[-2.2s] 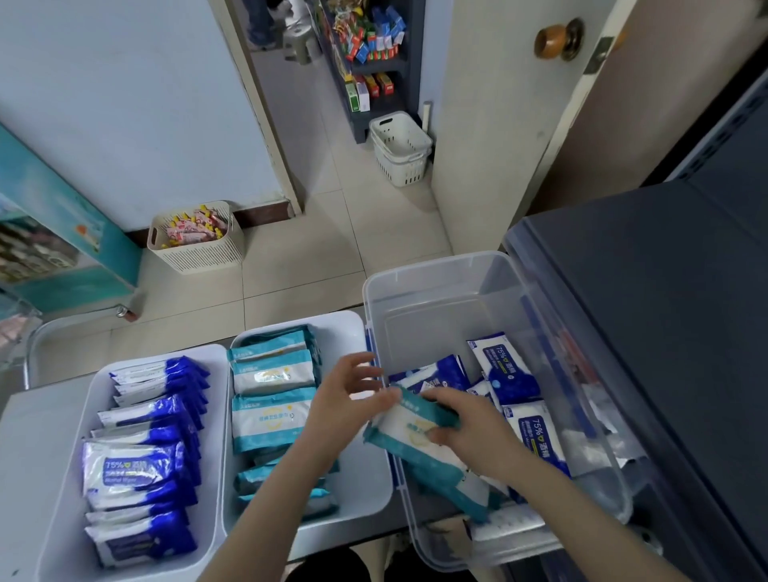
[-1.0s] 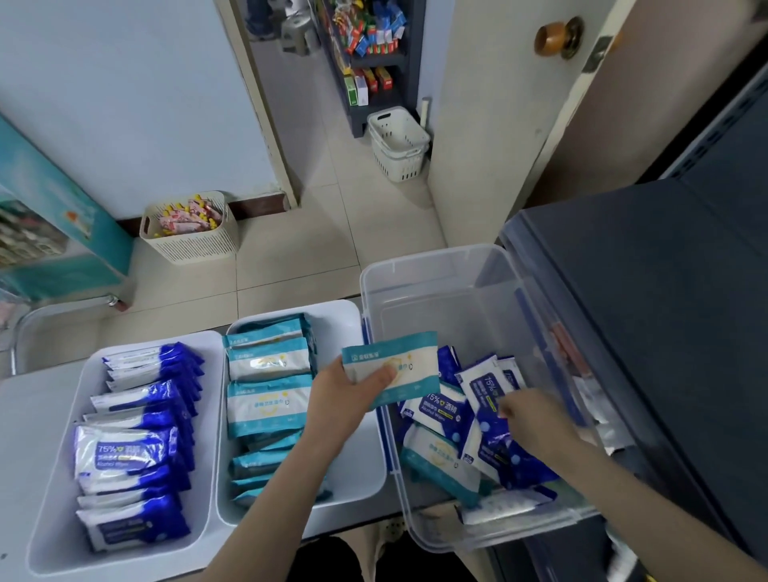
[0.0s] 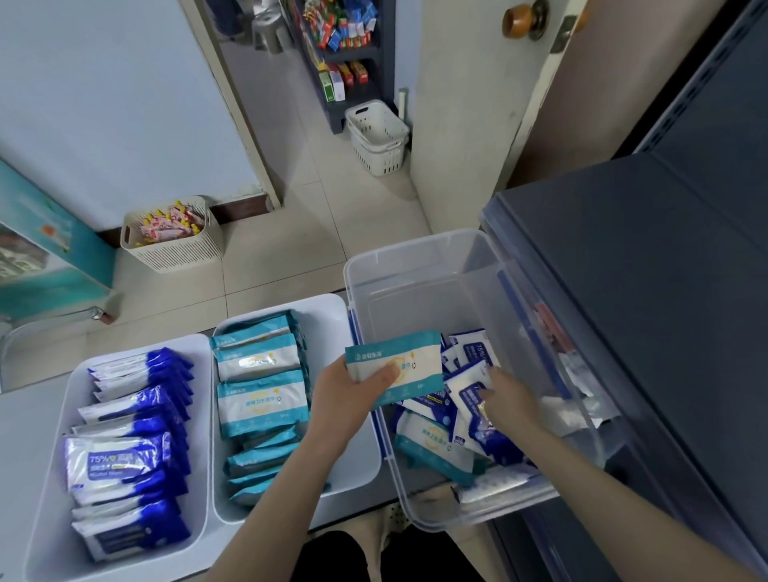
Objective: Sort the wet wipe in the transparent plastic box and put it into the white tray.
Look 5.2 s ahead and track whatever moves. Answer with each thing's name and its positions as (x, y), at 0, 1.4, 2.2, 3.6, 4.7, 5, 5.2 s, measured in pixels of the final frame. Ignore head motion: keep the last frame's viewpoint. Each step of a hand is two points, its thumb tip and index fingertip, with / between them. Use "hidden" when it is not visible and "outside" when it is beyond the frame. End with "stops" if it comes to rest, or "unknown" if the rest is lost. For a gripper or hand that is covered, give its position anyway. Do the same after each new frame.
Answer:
teal wet wipe pack: (395, 368) (270, 427) hidden (272, 440) stops
bunch of blue alcohol wipe packs: (482, 408) (361, 389) (226, 460) (117, 487) stops
blue alcohol wipe pack: (430, 408) (430, 408) (430, 408) (430, 408) (430, 408) (428, 393) (409, 378)
blue alcohol wipe pack: hidden hidden (417, 441) (417, 441) (476, 434) (488, 431) (478, 428)
left hand: (396, 364)/(383, 359) (251, 434)/(244, 412) (192, 448)/(190, 441) (190, 413)/(196, 394) (456, 436)/(446, 413) (419, 378)/(411, 380) (398, 363)/(397, 361)
right hand: (491, 392)/(488, 384) (356, 372)/(355, 364) (206, 454)/(211, 432) (223, 418)/(224, 390) (482, 421)/(483, 435) (484, 410)/(470, 408) (479, 427)/(462, 399)

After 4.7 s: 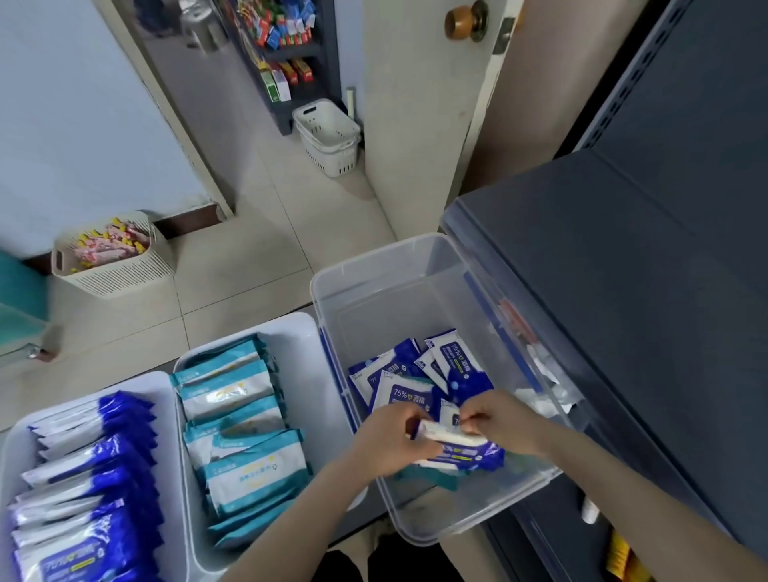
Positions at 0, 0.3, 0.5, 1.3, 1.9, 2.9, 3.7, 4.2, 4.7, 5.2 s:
blue alcohol wipe pack: (406, 395) (408, 402) (388, 389) (413, 417) (383, 403) (312, 406) (148, 522) (62, 550) (31, 547) (69, 459)
blue alcohol wipe pack: (462, 444) (472, 435) (461, 432) (429, 410) hidden hidden hidden hidden hidden hidden
blue alcohol wipe pack: (458, 364) (458, 364) (458, 364) (458, 364) (458, 364) (446, 375) (215, 486) (57, 441) (63, 438) (57, 436)
left hand: (441, 446)/(429, 423) (399, 392)/(392, 395) (377, 380)/(375, 378) (410, 411)/(400, 408) (377, 404)/(370, 393) (293, 410)/(280, 405) (89, 540)/(88, 543) outside outside outside
right hand: (465, 426)/(467, 441) (465, 412)/(451, 412) (461, 429)/(442, 403) (399, 381)/(395, 373) (430, 370)/(427, 359) (435, 368)/(447, 359) (178, 488)/(183, 463) (42, 443)/(46, 420) (66, 424)/(36, 409) (77, 448)/(63, 425)

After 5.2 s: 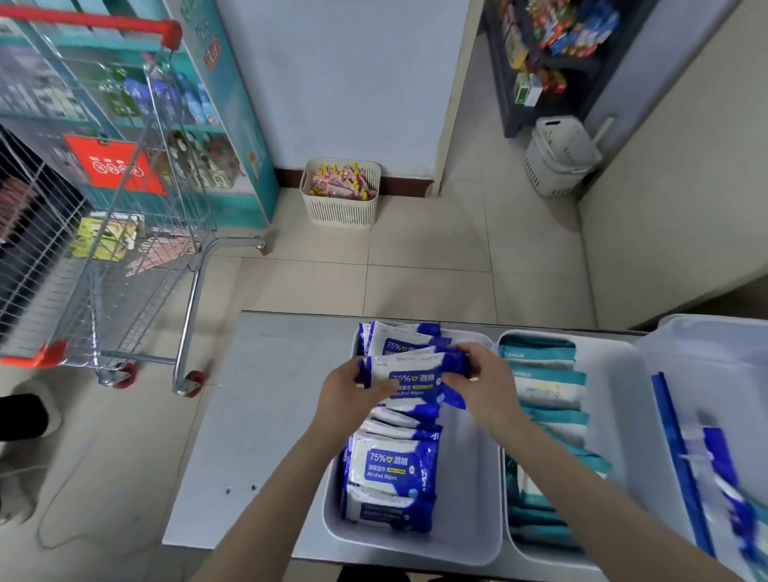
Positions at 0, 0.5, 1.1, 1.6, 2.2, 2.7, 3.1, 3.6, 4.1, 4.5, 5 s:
blue alcohol wipe pack: (414, 377) (415, 380) (400, 376) (389, 379) stops
blue alcohol wipe pack: (734, 512) (734, 512) (734, 512) (734, 512) (717, 500) outside (766, 445) (724, 422) outside outside (758, 462)
blue alcohol wipe pack: (717, 452) (717, 452) (717, 452) (717, 452) (717, 452) (717, 452) (718, 457) (718, 464) outside hidden hidden
teal wet wipe pack: (740, 575) (740, 575) (740, 575) (740, 575) (740, 575) (740, 575) (740, 575) (740, 575) (740, 575) (737, 569) (742, 522)
left hand: (393, 381)/(384, 368) (394, 378)/(376, 331) (373, 373)/(395, 330) (499, 406)/(512, 394) (726, 485)/(733, 477) outside/(759, 448) (745, 432)/(753, 430) (712, 414)/(725, 415) outside (766, 439)/outside (765, 451)/(763, 446)
right hand: (447, 378)/(447, 353) (451, 397)/(443, 366) (419, 402)/(416, 378) (566, 421)/(557, 383) (731, 518)/(731, 496) outside (748, 447)/(732, 438) (738, 470)/(726, 458) outside (758, 569)/outside outside/(762, 492)

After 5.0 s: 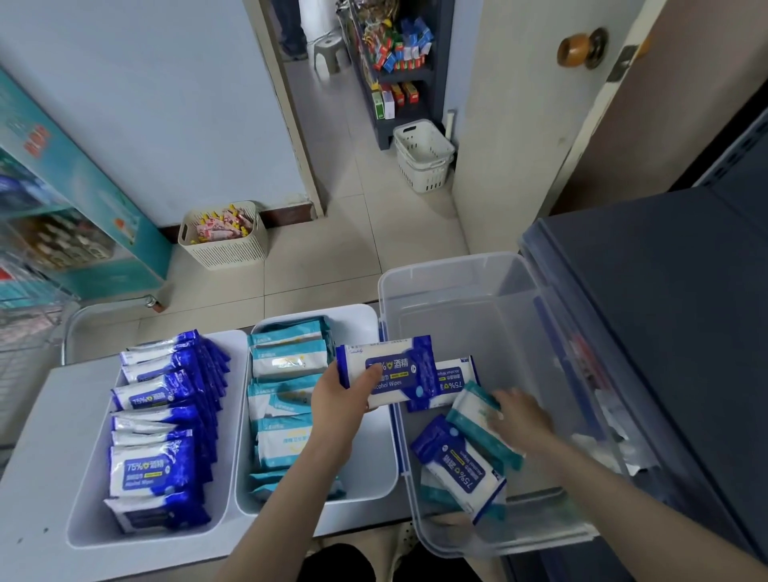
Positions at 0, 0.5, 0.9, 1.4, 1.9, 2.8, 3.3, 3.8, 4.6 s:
blue alcohol wipe pack: (386, 372) (343, 377) (223, 392) (149, 448) (159, 460) (140, 495) stops
teal wet wipe pack: (485, 425) (469, 392) (299, 419) (255, 462) (254, 457) (266, 457) stops
teal wet wipe pack: (482, 432) (471, 398) (325, 420) (286, 469) (286, 465) hidden hidden hidden hidden
blue alcohol wipe pack: (457, 468) (457, 468) (457, 468) (457, 468) (457, 468) (457, 468) (453, 467) (491, 403) (487, 403)
left hand: (376, 361)/(364, 357) (329, 370)/(319, 366) (202, 395)/(194, 390) (121, 454)/(116, 452) (106, 475)/(113, 445) (211, 431)/(221, 411) (350, 419)/(361, 413) (442, 361)/(447, 351) (456, 344)/(450, 349)
right hand: (491, 411)/(492, 401) (478, 390)/(487, 382) (324, 413)/(324, 385) (300, 457)/(281, 431) (291, 445)/(274, 420) (297, 438)/(287, 408) (453, 458)/(462, 443) (493, 398)/(503, 399) (505, 395)/(492, 385)

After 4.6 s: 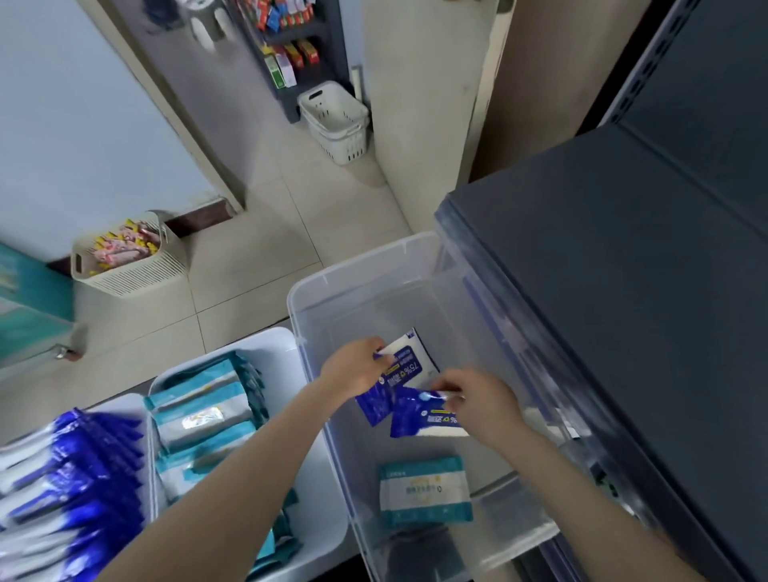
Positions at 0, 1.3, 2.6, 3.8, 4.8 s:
white tray of blue wipes: (72, 504) (72, 504) (72, 504) (72, 504) (64, 559)
blue alcohol wipe pack: (430, 413) (348, 434) outside outside outside
blue alcohol wipe pack: (395, 376) (356, 427) (83, 551) hidden hidden
teal wet wipe pack: (425, 491) (425, 491) (228, 547) (215, 566) (215, 566)
left hand: (388, 351)/(384, 356) (348, 413)/(330, 429) (15, 573)/outside outside outside
right hand: (448, 398)/(432, 389) (393, 387)/(388, 371) (225, 534)/(213, 518) (101, 561)/(97, 551) (124, 544)/(131, 527)

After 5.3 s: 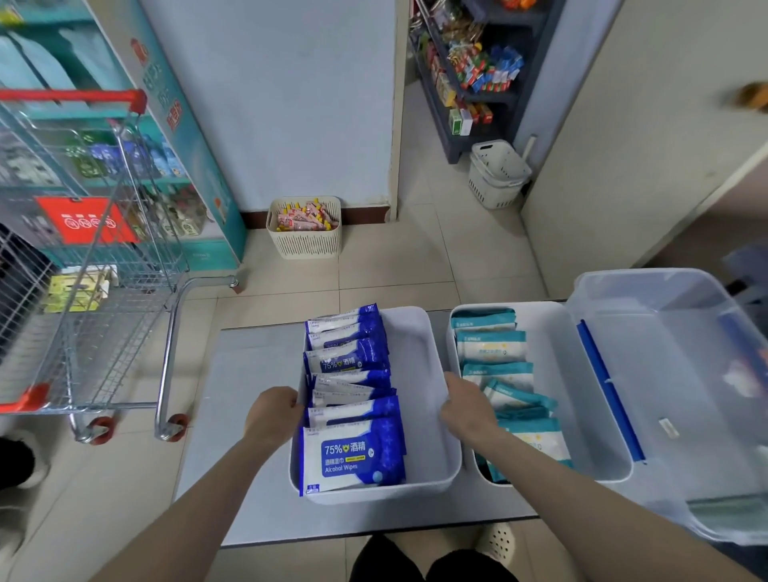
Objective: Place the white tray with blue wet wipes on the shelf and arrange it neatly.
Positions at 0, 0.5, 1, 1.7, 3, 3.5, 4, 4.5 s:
white tray of blue wipes: (374, 404) (419, 379) (629, 378) outside hidden hidden hidden hidden
left hand: (305, 399)/(292, 421) (326, 360)/(315, 380) (506, 311)/(497, 348) outside unknown
right hand: (446, 396)/(437, 390) (503, 361)/(494, 355) outside/(765, 355) unknown

